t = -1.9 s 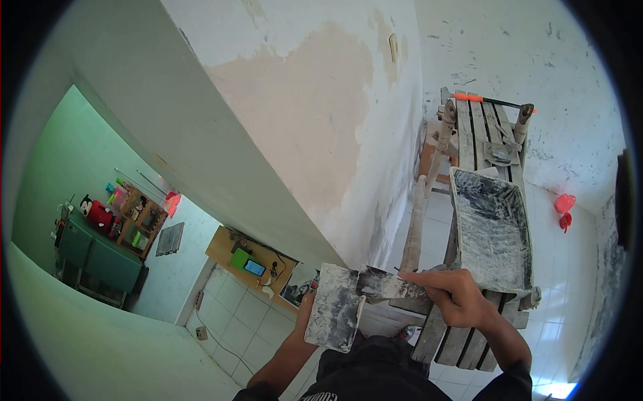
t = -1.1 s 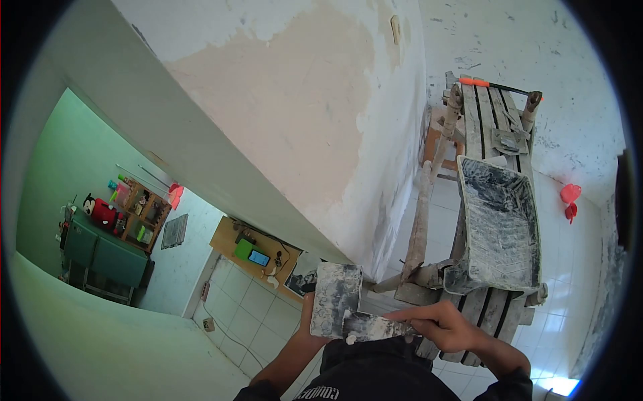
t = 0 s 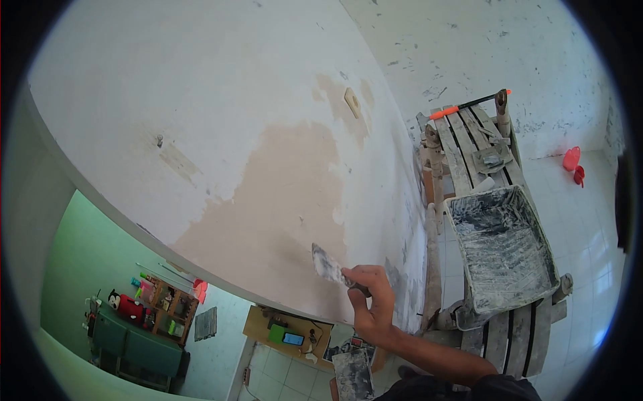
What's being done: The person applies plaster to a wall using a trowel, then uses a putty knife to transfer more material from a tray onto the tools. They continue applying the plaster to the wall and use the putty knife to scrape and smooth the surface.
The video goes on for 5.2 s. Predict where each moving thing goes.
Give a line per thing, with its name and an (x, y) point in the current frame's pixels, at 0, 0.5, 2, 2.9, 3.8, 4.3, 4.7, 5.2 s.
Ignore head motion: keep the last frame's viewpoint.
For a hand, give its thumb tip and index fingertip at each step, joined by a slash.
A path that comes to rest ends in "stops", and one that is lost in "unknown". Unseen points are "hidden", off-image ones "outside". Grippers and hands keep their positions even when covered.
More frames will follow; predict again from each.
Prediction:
rectangular plastering trowel: (353, 376) (352, 377) (319, 374) (307, 256) (329, 232) (425, 283) (453, 299) (439, 310)
metal putty knife: (332, 271) (327, 267) (418, 290) (457, 314) (469, 311) (514, 278) (522, 280) (522, 284)
left hand: (354, 367)/(355, 355) (338, 373)/(349, 360) (306, 379)/(298, 360) (342, 253)/(330, 244) (336, 227)/(333, 218) (409, 259)/(409, 249) (439, 300)/(440, 286) (420, 328)/(403, 320)
right hand: (351, 288)/(343, 269) (352, 295)/(343, 275) (426, 316)/(426, 296) (471, 337)/(465, 320) (485, 332)/(474, 317) (529, 293)/(520, 291) (538, 289)/(538, 280) (443, 328)/(442, 307)

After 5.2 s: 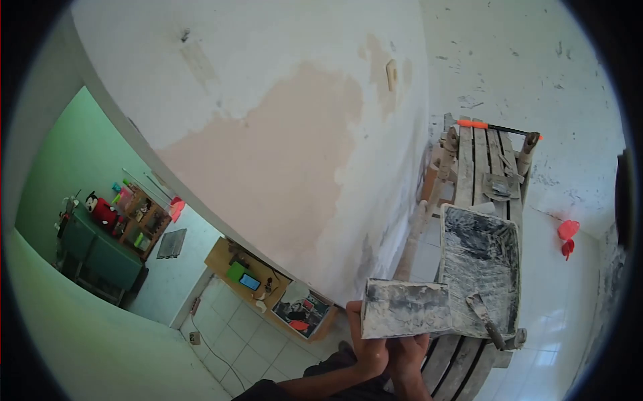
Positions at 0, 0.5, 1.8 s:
rectangular plastering trowel: (406, 309) (358, 227) (354, 192)
left hand: (383, 319)/(369, 305) (312, 328)/(310, 320) (305, 336)/(305, 333)
right hand: (403, 328)/(408, 306) (376, 223)/(366, 223) (376, 177)/(364, 187)

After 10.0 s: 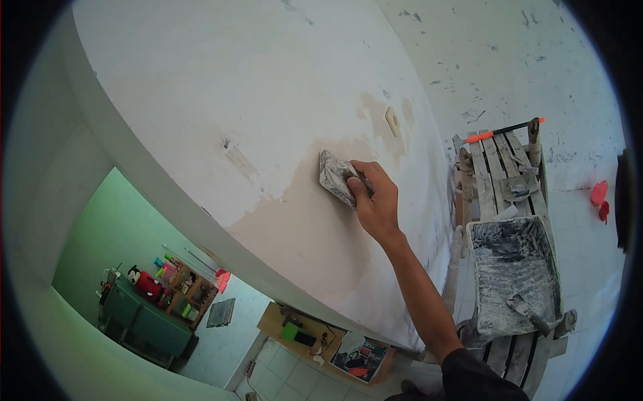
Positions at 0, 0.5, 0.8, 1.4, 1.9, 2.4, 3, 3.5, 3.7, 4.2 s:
rectangular plastering trowel: hidden (366, 306) (399, 315) (415, 336) (406, 327) (414, 337) (414, 345) (411, 351) (409, 352) (412, 363)
metal putty knife: (526, 313) (526, 313) (526, 313) (525, 310) (472, 348) (467, 350) (452, 343) (444, 350) (444, 350) (456, 338)

